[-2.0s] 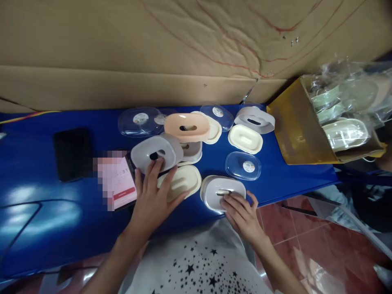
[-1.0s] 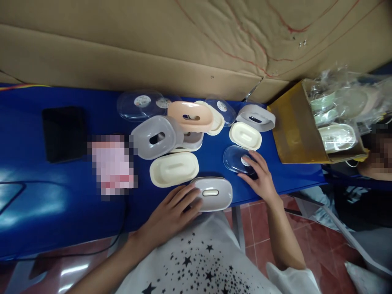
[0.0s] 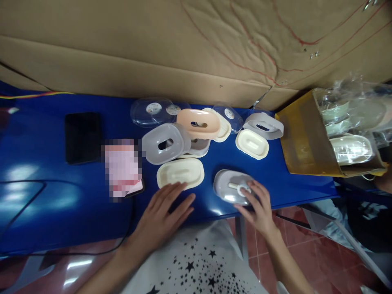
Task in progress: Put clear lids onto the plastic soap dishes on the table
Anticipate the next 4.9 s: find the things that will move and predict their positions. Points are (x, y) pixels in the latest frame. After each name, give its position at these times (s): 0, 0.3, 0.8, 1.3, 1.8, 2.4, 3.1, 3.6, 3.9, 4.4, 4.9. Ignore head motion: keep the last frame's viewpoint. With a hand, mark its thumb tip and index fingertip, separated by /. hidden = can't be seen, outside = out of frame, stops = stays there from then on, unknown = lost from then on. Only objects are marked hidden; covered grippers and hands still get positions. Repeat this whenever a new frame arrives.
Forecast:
grey slotted soap dish: (234, 188) (236, 171) stops
clear lid with sticker: (236, 186) (239, 170) stops
cream soap dish base: (181, 174) (188, 186) (180, 191) (179, 191) (180, 190) (190, 180) (183, 185) hidden hidden hidden hidden
grey slotted soap dish tray: (166, 145) (166, 145) (164, 144) (182, 190) (182, 190) (190, 181) (187, 186) (182, 191) (182, 191) (181, 192) (183, 197)
clear lid with sticker: (228, 117) (228, 117) (228, 117) (228, 117) (228, 117) (228, 117) (235, 127) (183, 189) (183, 190) (182, 190) (184, 196)
left hand: (188, 205)/(193, 194) (186, 207)/(192, 201) (174, 204)/(179, 195) (171, 208)/(174, 193) (169, 206)/(177, 192) (179, 193)/(184, 181) (176, 199)/(177, 183) (174, 203)/(171, 177) (176, 205)/(170, 176) (173, 205)/(172, 179) (170, 212)/(177, 192)
right hand: (235, 204)/(239, 191) (269, 163)/(264, 151) (179, 159)/(163, 152) (197, 208)/(185, 206) (218, 195)/(206, 189) (253, 154)/(252, 140) (224, 150)/(236, 114) (189, 206)/(177, 186) (188, 208)/(176, 187) (183, 217)/(173, 187) (196, 212)/(184, 198)

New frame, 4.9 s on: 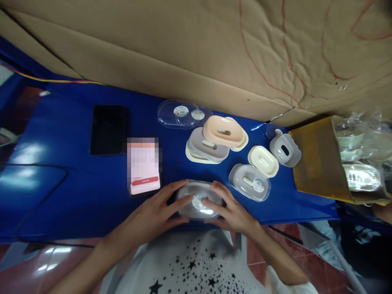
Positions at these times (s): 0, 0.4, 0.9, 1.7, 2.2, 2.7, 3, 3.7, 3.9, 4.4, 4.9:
grey slotted soap dish tray: (199, 202) (199, 202) (199, 200) (200, 197) (197, 202) (196, 200) (191, 184) (186, 154) (188, 143) (184, 148) (184, 148)
clear lid with sticker: (199, 200) (199, 200) (200, 198) (222, 193) (198, 201) (197, 200) (191, 182) (185, 152) (187, 141) (183, 146) (183, 146)
grey slotted soap dish tray: (208, 145) (208, 145) (208, 145) (208, 145) (208, 145) (208, 145) (209, 145) (227, 200) (214, 205) (240, 207) (232, 202)
cream soap dish base: (198, 158) (198, 158) (198, 158) (198, 158) (198, 158) (198, 158) (198, 158) (198, 158) (198, 158) (222, 156) (198, 196)
left hand: (187, 215)/(196, 197) (183, 213)/(196, 200) (187, 212)/(194, 195) (194, 219)/(194, 192) (185, 219)/(196, 201) (182, 214)/(191, 200) (182, 197)/(187, 185) (180, 166)/(183, 151) (186, 158)/(191, 138) (215, 173)/(227, 172) (195, 221)/(214, 217)
right hand: (207, 218)/(200, 202) (208, 218)/(199, 205) (209, 217)/(204, 198) (235, 219)/(232, 193) (211, 220)/(203, 208) (210, 222)/(205, 204) (219, 174)/(215, 157) (243, 226)/(236, 216) (227, 228)/(219, 225) (249, 231)/(245, 226) (242, 224)/(239, 219)

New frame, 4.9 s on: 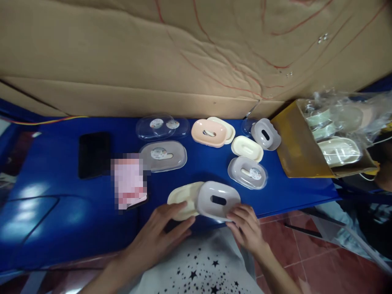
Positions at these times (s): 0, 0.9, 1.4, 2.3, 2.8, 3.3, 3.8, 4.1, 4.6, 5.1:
grey slotted soap dish tray: (218, 200) (190, 203) (190, 205) (190, 192) (190, 192) (185, 194) (188, 196) (189, 191) stops
cream soap dish base: (186, 201) (190, 202) (191, 203) (190, 191) (191, 191) (186, 193) hidden hidden hidden hidden
clear lid with sticker: (154, 127) (154, 127) (154, 127) (154, 127) (154, 127) (177, 127) (189, 192) stops
peach slotted soap dish tray: (209, 132) (209, 132) (209, 132) (211, 127) (221, 133) stops
left hand: (182, 226)/(196, 216) (175, 222)/(179, 210) (177, 222)/(181, 215) (187, 206)/(193, 191) (187, 208)/(193, 191) (172, 206)/(174, 191) (183, 219)/(186, 198) (181, 207)/(184, 192) (181, 210)/(185, 191) (184, 212)/(183, 194)
right hand: (231, 219)/(225, 215) (208, 215)/(201, 205) (208, 214)/(198, 209) (218, 140)/(213, 135) (173, 138)/(161, 123) (188, 133)/(182, 122) (203, 211)/(196, 195) (205, 200)/(197, 191) (204, 205)/(199, 191) (205, 205)/(197, 192)

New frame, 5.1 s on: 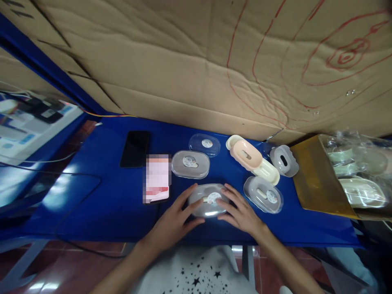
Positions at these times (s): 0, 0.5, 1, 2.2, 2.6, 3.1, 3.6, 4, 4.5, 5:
grey slotted soap dish tray: (209, 202) (210, 196) (208, 191) (214, 176) stops
clear lid with sticker: (210, 199) (212, 195) (210, 190) (215, 174) stops
peach slotted soap dish tray: (246, 154) (246, 154) (247, 151) (225, 214) (247, 218) (251, 214) (239, 215) (212, 218) (210, 218) (208, 215)
cream soap dish base: (232, 143) (232, 143) (232, 143) (232, 143) (241, 151) (245, 154) (204, 222) (215, 217) (211, 218) (208, 214)
clear lid with sticker: (205, 145) (205, 145) (205, 145) (205, 145) (205, 145) (205, 145) (205, 145) (205, 145) (205, 145) (222, 143)
left hand: (201, 218)/(204, 201) (202, 209)/(206, 195) (201, 205)/(211, 197) (234, 161)/(236, 159) (233, 157)/(245, 144) (235, 163)/(250, 146) (200, 233)/(207, 206) (202, 234)/(210, 209) (196, 233)/(207, 216) (195, 228)/(205, 216)
right hand: (219, 217)/(215, 202) (217, 213)/(216, 198) (234, 157)/(233, 139) (225, 230)/(219, 215) (243, 233)/(241, 218) (255, 232)/(252, 211) (242, 238)/(244, 212) (222, 237)/(214, 224) (222, 241)/(213, 224) (224, 154)/(221, 143)

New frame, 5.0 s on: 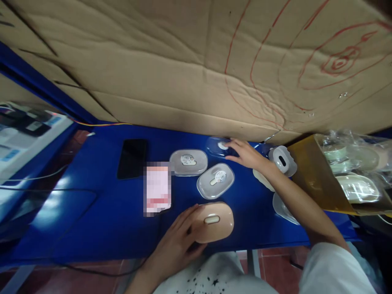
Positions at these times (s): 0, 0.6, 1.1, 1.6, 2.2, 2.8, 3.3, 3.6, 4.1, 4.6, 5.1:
peach slotted soap dish tray: (212, 222) (214, 225) (210, 227) (206, 217) (213, 187) stops
clear lid with sticker: (221, 147) (221, 225) (211, 227) (208, 216) (215, 186) stops
cream soap dish base: (263, 179) (263, 179) (263, 179) (263, 177) (226, 221) (219, 221) (220, 223) (220, 224) (220, 224) (221, 229) (219, 223)
grey slotted soap dish tray: (282, 161) (282, 161) (282, 161) (282, 161) (282, 161) (282, 161) (282, 161) (279, 163) (252, 203) (223, 230) (221, 225)
clear lid with sticker: (265, 149) (265, 149) (265, 149) (265, 149) (265, 149) (266, 150) (249, 167) stops
left hand: (200, 236)/(210, 223) (205, 242)/(207, 208) (205, 244)/(208, 209) (200, 232)/(202, 209) (211, 207)/(212, 189) (206, 233)/(212, 229) (206, 234)/(210, 231) (206, 235)/(208, 234) (211, 244)/(222, 232) (210, 243)/(214, 225) (209, 239)/(213, 223)
right hand: (224, 158)/(220, 146) (221, 251)/(212, 229) (206, 253)/(197, 231) (243, 192)/(249, 174) (244, 234)/(234, 223) (250, 158)/(257, 147) (250, 175)/(252, 161) (275, 165)/(283, 157) (270, 206)/(265, 206) (232, 245)/(230, 208) (230, 244)/(223, 223)

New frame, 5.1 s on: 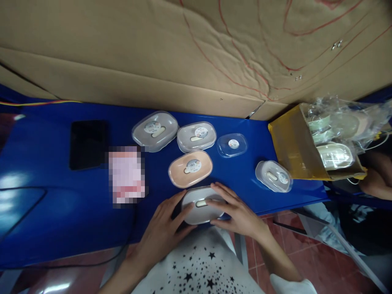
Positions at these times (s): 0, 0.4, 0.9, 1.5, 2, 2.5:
grey slotted soap dish tray: (203, 205) (202, 203) (205, 204) (205, 209) (205, 209) (230, 172)
clear lid with sticker: (232, 145) (232, 145) (231, 182) (206, 207) (206, 207) (232, 171)
left hand: (191, 220)/(193, 205) (189, 217)/(192, 203) (190, 216)/(194, 200) (193, 218)/(195, 192) (193, 217)/(195, 191) (181, 206)/(183, 188)
right hand: (212, 221)/(204, 203) (232, 171)/(230, 152) (227, 198)/(227, 170) (206, 227)/(200, 204) (206, 224)/(200, 204) (227, 185)/(233, 169)

